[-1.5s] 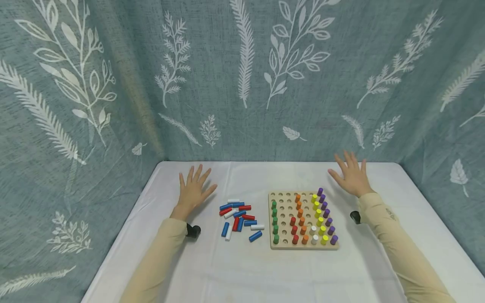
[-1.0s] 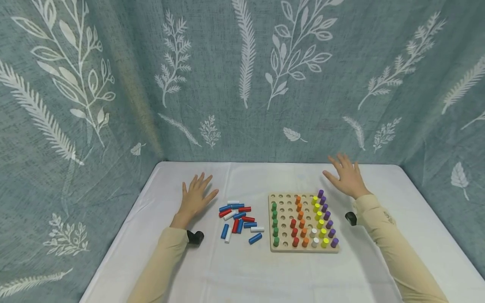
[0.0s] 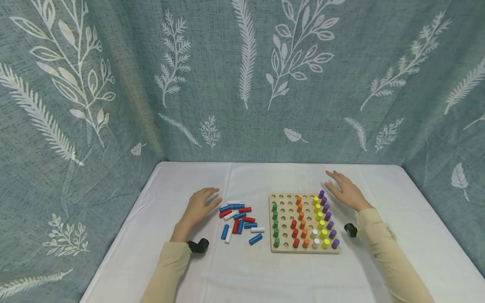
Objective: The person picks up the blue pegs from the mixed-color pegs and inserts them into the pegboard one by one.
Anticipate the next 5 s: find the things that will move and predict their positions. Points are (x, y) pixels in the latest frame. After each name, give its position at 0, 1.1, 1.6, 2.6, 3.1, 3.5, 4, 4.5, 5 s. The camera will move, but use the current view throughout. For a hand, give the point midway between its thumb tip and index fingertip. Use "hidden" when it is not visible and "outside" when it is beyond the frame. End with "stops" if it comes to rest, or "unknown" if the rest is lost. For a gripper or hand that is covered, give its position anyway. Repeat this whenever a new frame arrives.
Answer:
blue cylindrical peg: (225, 209) (225, 209) (227, 208) (225, 202) (232, 196) (240, 194) (251, 191) (259, 193) (267, 193)
left hand: (211, 193) (217, 204) (217, 206) (215, 201) (222, 196) (230, 194) (240, 190) (250, 190) (258, 191)
right hand: (314, 177) (314, 193) unknown

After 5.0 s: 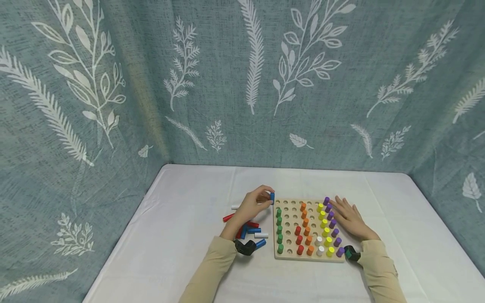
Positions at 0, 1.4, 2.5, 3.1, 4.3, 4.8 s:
blue cylindrical peg: (272, 198) (285, 197) stops
left hand: (263, 195) (276, 196) (274, 197) (267, 197) (247, 204) (242, 205)

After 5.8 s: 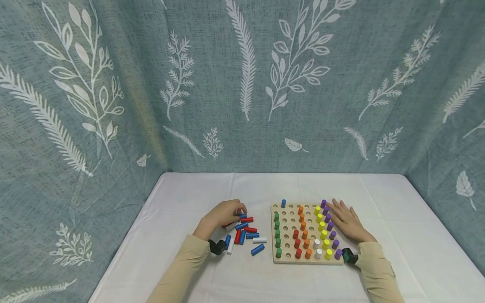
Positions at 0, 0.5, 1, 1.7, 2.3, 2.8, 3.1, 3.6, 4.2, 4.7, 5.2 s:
blue cylindrical peg: (242, 215) (242, 216) (244, 214) (256, 207) (268, 203) (274, 202) (276, 202) (280, 203) (282, 206) stops
left hand: (235, 215) (235, 214) (237, 212) (248, 206) (259, 202) (265, 201) (268, 200) (271, 203) (273, 205) stops

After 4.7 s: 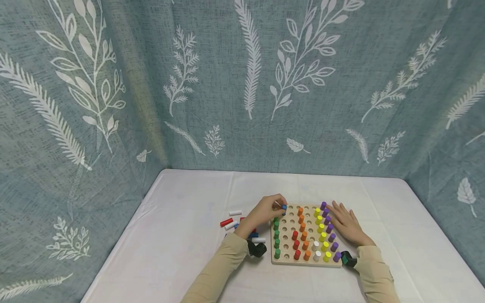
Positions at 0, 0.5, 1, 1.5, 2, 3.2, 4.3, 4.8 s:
left hand: (275, 207) (276, 208) (273, 205) (264, 204) (257, 208) (238, 218) stops

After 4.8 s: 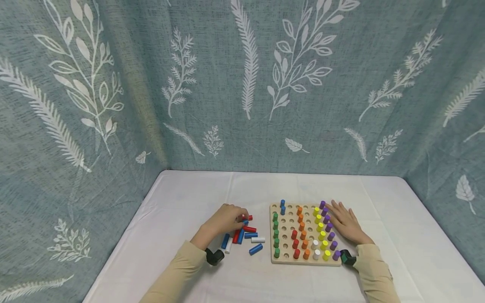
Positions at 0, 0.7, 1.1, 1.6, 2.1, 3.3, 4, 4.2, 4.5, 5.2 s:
blue cylindrical peg: (245, 223) (250, 215) (257, 213) (263, 211) (269, 210) (281, 207) (282, 207) (282, 208) (283, 210) (283, 213)
left hand: (238, 220) (244, 213) (249, 212) (255, 211) (262, 208) (273, 207) (273, 207) (273, 207) (274, 209) (275, 212)

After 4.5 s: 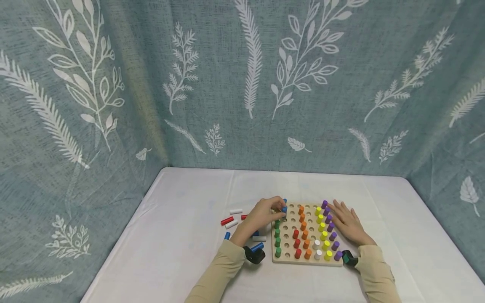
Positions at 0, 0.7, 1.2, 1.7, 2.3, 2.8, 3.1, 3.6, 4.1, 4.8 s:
left hand: (275, 209) (276, 213) (277, 213) (278, 212) (278, 213) (273, 209) (269, 208) (259, 213) (249, 217) (238, 221)

